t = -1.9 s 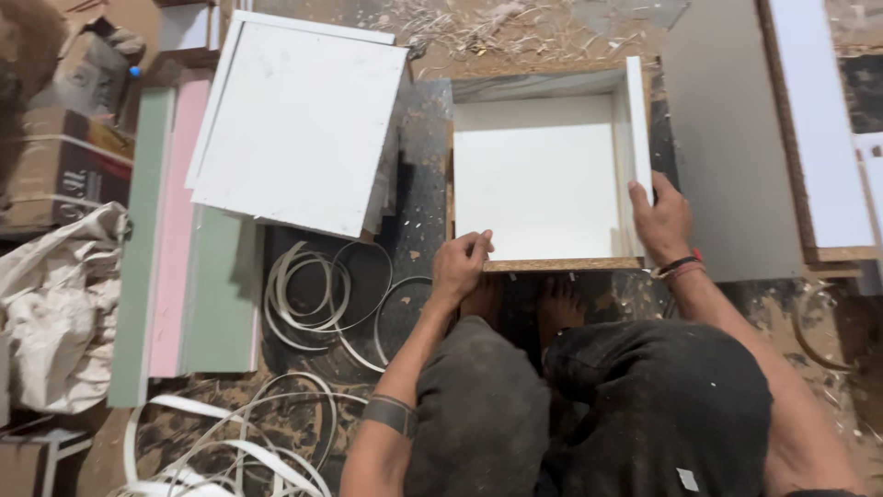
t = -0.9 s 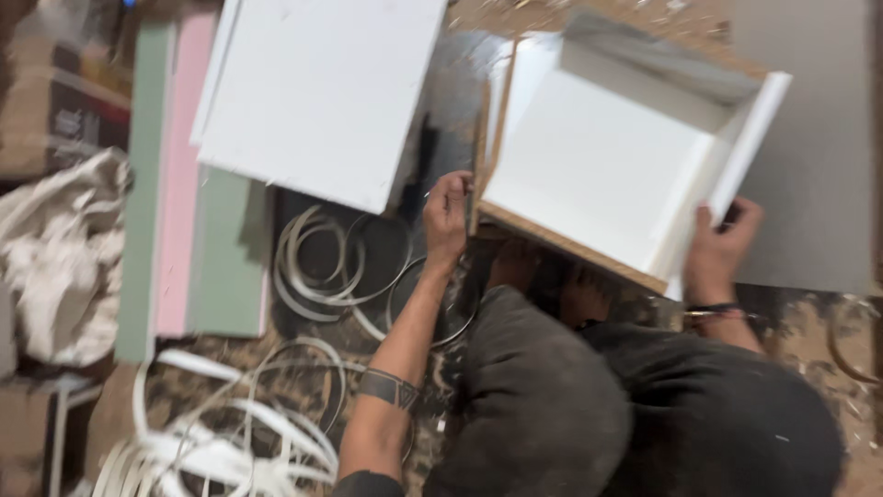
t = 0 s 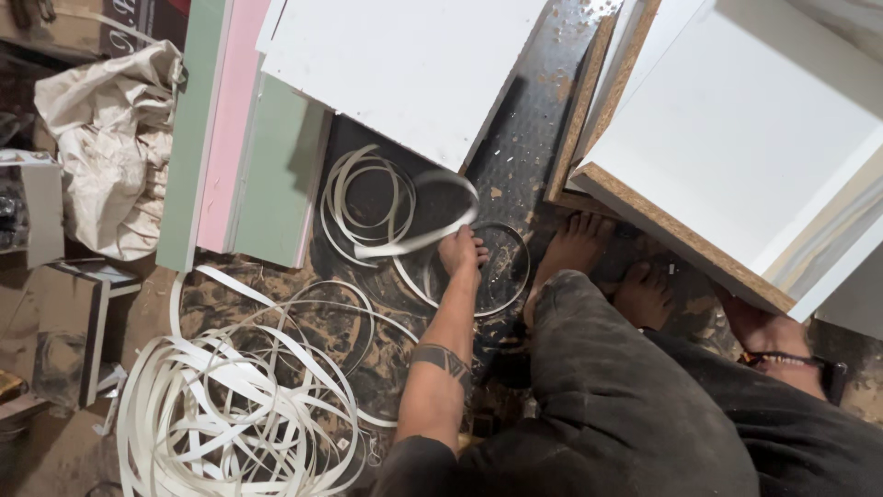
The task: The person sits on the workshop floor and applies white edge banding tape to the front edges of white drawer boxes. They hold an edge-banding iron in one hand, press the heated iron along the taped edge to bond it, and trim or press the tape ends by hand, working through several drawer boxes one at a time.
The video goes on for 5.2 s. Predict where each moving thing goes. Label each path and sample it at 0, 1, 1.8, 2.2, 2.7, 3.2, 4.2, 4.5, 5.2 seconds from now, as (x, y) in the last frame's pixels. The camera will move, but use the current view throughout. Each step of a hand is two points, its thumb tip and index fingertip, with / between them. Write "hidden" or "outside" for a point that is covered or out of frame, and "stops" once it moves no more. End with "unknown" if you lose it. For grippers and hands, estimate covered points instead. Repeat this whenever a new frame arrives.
white open drawer box: (752, 145) (776, 109) stops
coiled white edge banding strip: (400, 228) (470, 230) (451, 219) (455, 224) (474, 231) (477, 232) (445, 229) (431, 221) (393, 209)
old metal iron with black handle: (828, 380) (828, 380) (828, 380) (828, 380) (828, 380) (828, 380) outside outside (747, 234)
left hand: (464, 217)/(474, 226) (674, 236)/(683, 226) (667, 215)/(672, 199) (668, 213)/(668, 197) (713, 249)/(758, 226) (752, 255)/(772, 254) (760, 257)/(768, 254) (755, 255)/(762, 246) (597, 199)/(601, 189)
right hand: (787, 300)/(754, 276) (761, 314)/(784, 281) (791, 283)/(826, 254) (808, 281)/(828, 264) (811, 278)/(831, 259) (869, 350)/outside outside outside (773, 184)/(771, 199)

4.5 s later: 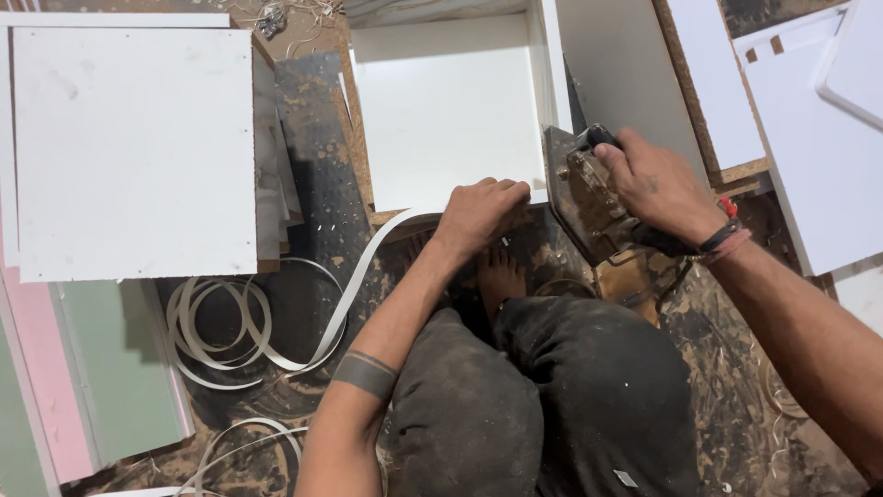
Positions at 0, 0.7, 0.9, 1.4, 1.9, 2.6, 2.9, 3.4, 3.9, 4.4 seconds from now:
coiled white edge banding strip: (248, 324) (220, 330) (219, 332) (216, 332) (216, 332) (214, 337) (217, 334) (233, 330) stops
old metal iron with black handle: (593, 193) (453, 209) (426, 210) (365, 227) (357, 236) (360, 237) (364, 233) (369, 227) (378, 221) (408, 216)
left hand: (518, 205)/(518, 197) (385, 227)/(385, 218) (383, 224)/(377, 215) (363, 216)/(360, 214) (368, 214)/(364, 214) (358, 216)/(358, 211) (356, 221)/(356, 217) (338, 255)/(321, 229) (366, 234)/(358, 213) (374, 236)/(363, 213)
right hand: (605, 148)/(621, 159) (475, 157)/(491, 165) (454, 157)/(467, 166) (389, 163)/(407, 173) (382, 167)/(402, 173) (380, 170)/(401, 172) (379, 171)/(401, 174) (379, 166)/(401, 169) (381, 166)/(407, 167) (400, 176)/(426, 169)

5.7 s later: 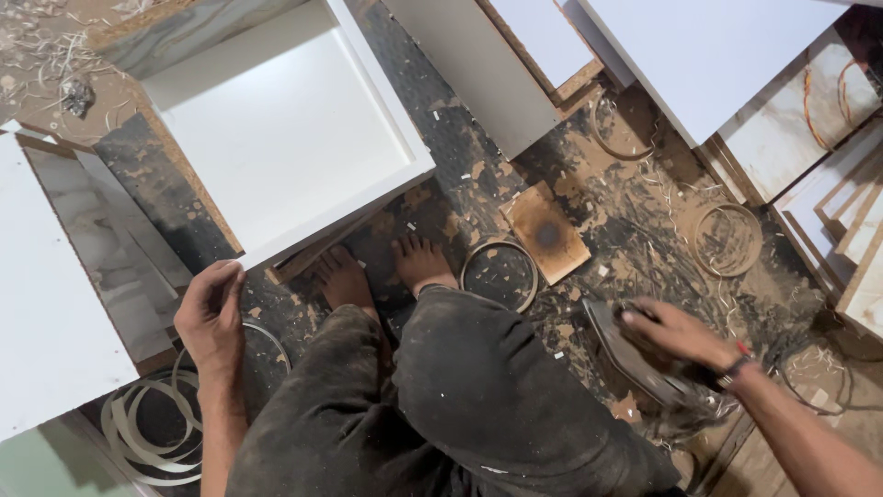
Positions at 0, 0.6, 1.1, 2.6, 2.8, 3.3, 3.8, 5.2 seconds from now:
white open drawer box: (269, 127) (269, 127) (269, 127) (269, 127) (269, 127) (269, 127) (269, 127) (294, 139)
old metal iron with black handle: (646, 352) (506, 217) stops
left hand: (241, 275)/(234, 267) (253, 257)/(238, 243) (271, 203)/(258, 198) (302, 251)/(279, 237) (305, 254)/(283, 230) (336, 211)/(330, 167) (286, 255)/(259, 221) (244, 319)/(217, 300)
right hand: (625, 316)/(632, 320) (459, 188)/(462, 174) (325, 185)/(329, 159) (360, 184)/(344, 131) (373, 164)/(362, 116) (373, 163)/(352, 130) (280, 261)/(246, 220) (402, 164)/(393, 162)

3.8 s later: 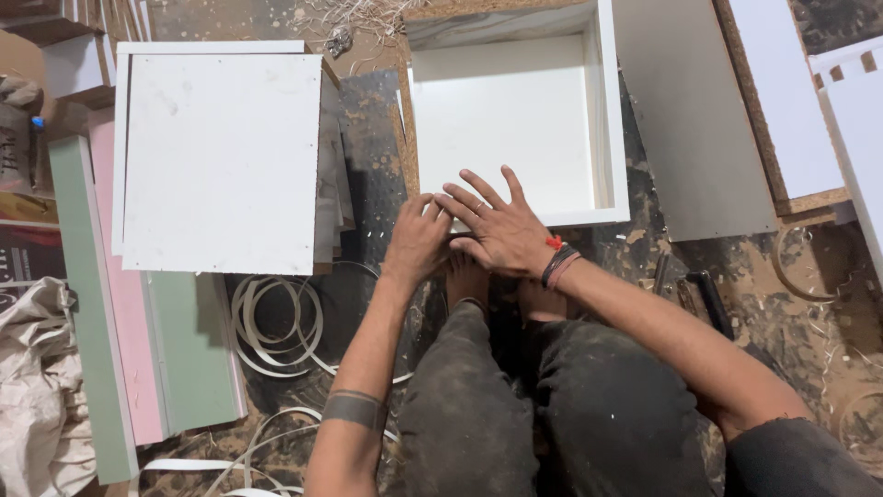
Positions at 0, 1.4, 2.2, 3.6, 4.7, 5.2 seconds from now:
white open drawer box: (513, 117) (509, 147) (507, 138) (504, 124) stops
coiled white edge banding strip: (286, 324) (286, 324) (307, 329) (312, 322) (363, 296) (370, 292)
left hand: (453, 239)/(450, 202) (395, 274)/(382, 249) (434, 366)/(431, 358) (463, 311)/(465, 298) (566, 224)/(584, 193) (596, 203)/(599, 192)
right hand: (452, 242)/(441, 197) (588, 207)/(580, 202) (564, 245)/(531, 179) (526, 275)/(511, 248) (638, 183)/(633, 164) (710, 190)/(712, 186)

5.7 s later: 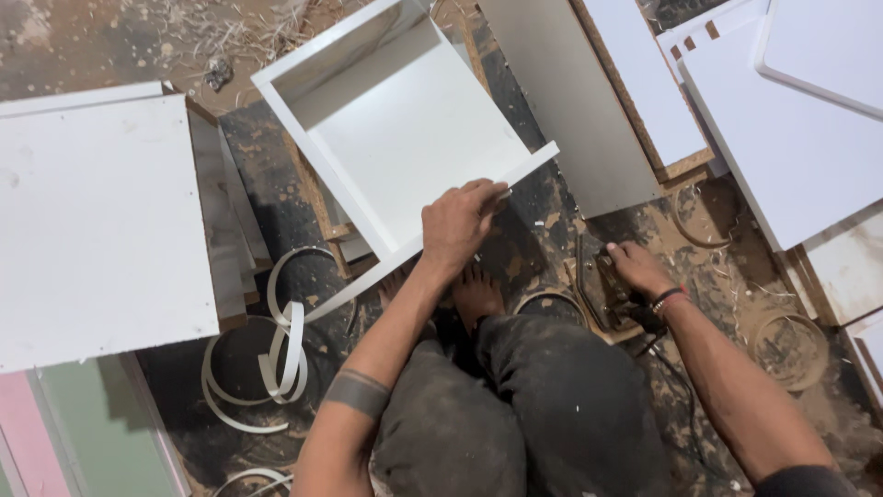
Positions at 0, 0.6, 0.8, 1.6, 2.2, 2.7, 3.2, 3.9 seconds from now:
old metal iron with black handle: (614, 287) (610, 236) (573, 182) (480, 199) (426, 228) (567, 149) (463, 221) (412, 247)
left hand: (496, 200)/(502, 190) (497, 202)/(500, 191) (498, 201)/(501, 190) (433, 248)/(430, 242) (393, 275)/(395, 261) (397, 269)/(395, 259) (398, 275)/(392, 263) (394, 271)/(379, 261)
right hand: (600, 233)/(608, 246) (640, 181)/(625, 198) (590, 113)/(591, 132) (471, 137)/(491, 140) (416, 178)/(442, 174) (571, 73)/(586, 77) (454, 166)/(476, 162) (408, 199)/(432, 190)

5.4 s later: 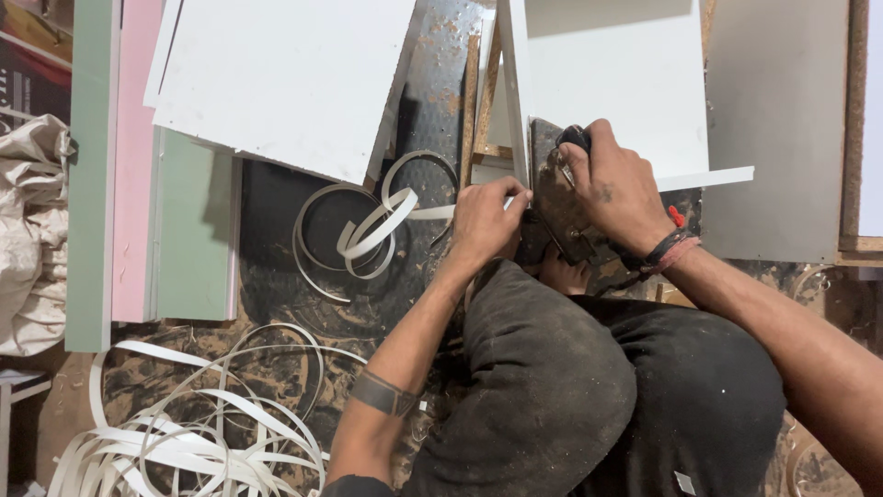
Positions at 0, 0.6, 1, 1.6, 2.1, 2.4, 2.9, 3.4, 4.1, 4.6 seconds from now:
old metal iron with black handle: (566, 191) (573, 189) (579, 188) (632, 180) (791, 169) (814, 245) (739, 349) (753, 291) stops
left hand: (528, 194)/(523, 195) (506, 225)/(509, 217) (488, 245)/(475, 207) (526, 213)/(527, 186) (543, 209)/(539, 196) (544, 206)/(538, 195) (549, 209)/(552, 180) (546, 205)/(545, 187) (530, 210)/(546, 193) (614, 235)/(629, 164)
right hand: (567, 146)/(593, 148) (566, 145)/(590, 147) (566, 143)/(590, 149) (617, 136)/(640, 135) (797, 104)/(804, 112) (812, 208)/(804, 211) (737, 322)/(732, 325) (710, 250)/(713, 240) (637, 147)/(643, 137) (678, 124)/(670, 126)

